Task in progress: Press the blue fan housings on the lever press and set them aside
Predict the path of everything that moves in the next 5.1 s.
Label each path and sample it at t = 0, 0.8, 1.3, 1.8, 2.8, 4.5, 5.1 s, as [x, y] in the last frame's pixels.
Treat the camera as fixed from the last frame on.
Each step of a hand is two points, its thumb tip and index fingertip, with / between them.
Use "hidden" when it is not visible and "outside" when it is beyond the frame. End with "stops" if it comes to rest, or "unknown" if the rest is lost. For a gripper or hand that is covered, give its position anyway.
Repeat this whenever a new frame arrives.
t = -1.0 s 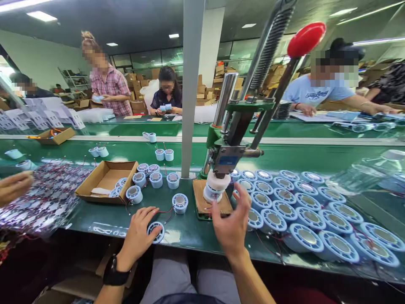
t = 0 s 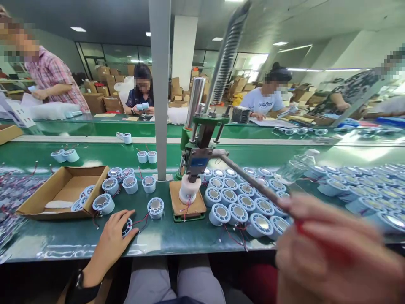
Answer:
press lever with red knob: [240, 97] [241, 96] [241, 96] [241, 96] [241, 96] [257, 98] [242, 105]
blue fan housing: [189, 194] [193, 195] [315, 179] hidden hidden hidden hidden
blue fan housing: [156, 208] [156, 208] [156, 208] [156, 208] [164, 230] [188, 190] [187, 188]
round blue fan grille: [126, 226] [128, 224] [127, 221] [128, 224] [163, 223] [189, 185] [188, 184]
left hand: [135, 226]/[134, 212] [132, 230]/[131, 209] [132, 223]/[127, 208] [132, 226]/[129, 214] [162, 232]/[161, 209] [198, 193]/[189, 180] [194, 199]/[188, 182]

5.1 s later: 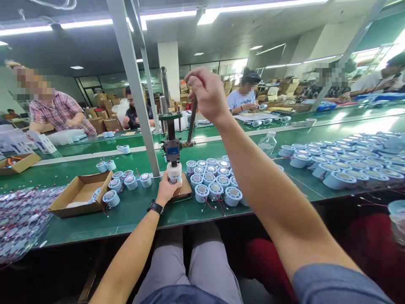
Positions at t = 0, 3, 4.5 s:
press lever with red knob: [194, 110] [186, 97] [186, 97]
round blue fan grille: hidden [134, 210] [153, 205]
left hand: [180, 184]/[175, 172] [135, 214]/[136, 211] [153, 211]/[153, 197]

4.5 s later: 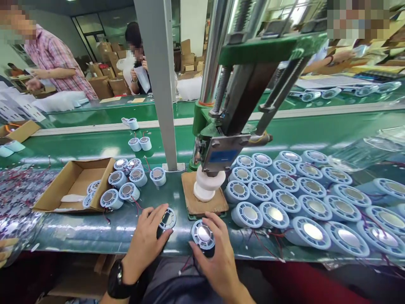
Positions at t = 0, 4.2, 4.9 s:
blue fan housing: [204, 236] [210, 193] hidden
round blue fan grille: [167, 219] [210, 188] hidden
blue fan housing: hidden [130, 134] [165, 192]
left hand: [167, 228]/[166, 207] [138, 145]/[137, 129] [157, 194]/[169, 184]
right hand: [198, 239]/[202, 222] [199, 188]/[216, 170] unknown

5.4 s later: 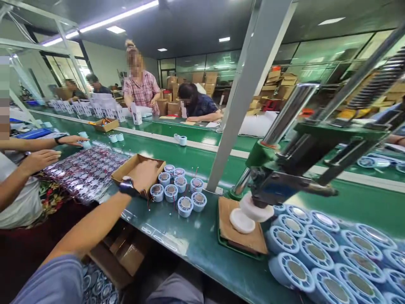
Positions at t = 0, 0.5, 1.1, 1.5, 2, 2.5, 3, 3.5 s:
blue fan housing: [199, 201] [200, 200] [230, 269] [248, 275] [238, 270] [219, 258] [219, 260] [217, 257]
round blue fan grille: hidden [144, 179] [196, 235] [201, 236] [204, 236] [222, 248] [222, 250] [221, 247]
left hand: [155, 172]/[156, 170] [153, 168]/[148, 171] [194, 230]/[193, 227] [198, 245]/[206, 223] [200, 247]/[210, 220] [223, 260]/[224, 222] [223, 266]/[226, 232] [223, 261]/[228, 236]

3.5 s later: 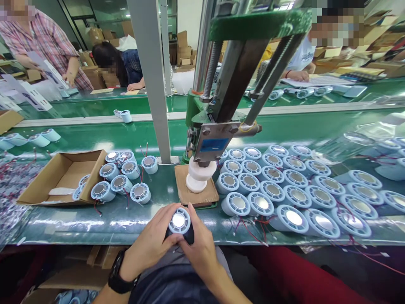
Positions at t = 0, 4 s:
left hand: [182, 233]/[183, 206] [142, 203]/[148, 192]
right hand: [182, 229]/[189, 204] [183, 211]/[173, 189]

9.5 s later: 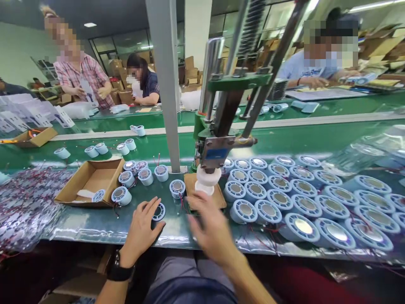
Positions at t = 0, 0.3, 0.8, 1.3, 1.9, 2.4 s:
blue fan housing: [177, 188] [174, 208] [179, 222] [178, 222] [207, 186] [205, 187]
round blue fan grille: [158, 211] [151, 216] [177, 216] [176, 217] [207, 181] [206, 182]
left hand: [160, 219]/[159, 200] [156, 219]/[148, 202] [177, 225]/[170, 195] [179, 225]/[175, 205] [215, 189]/[209, 172] [216, 195]/[204, 168]
right hand: [180, 207]/[174, 193] [175, 213]/[162, 200] [177, 223]/[181, 204] [188, 227]/[178, 202] outside unknown

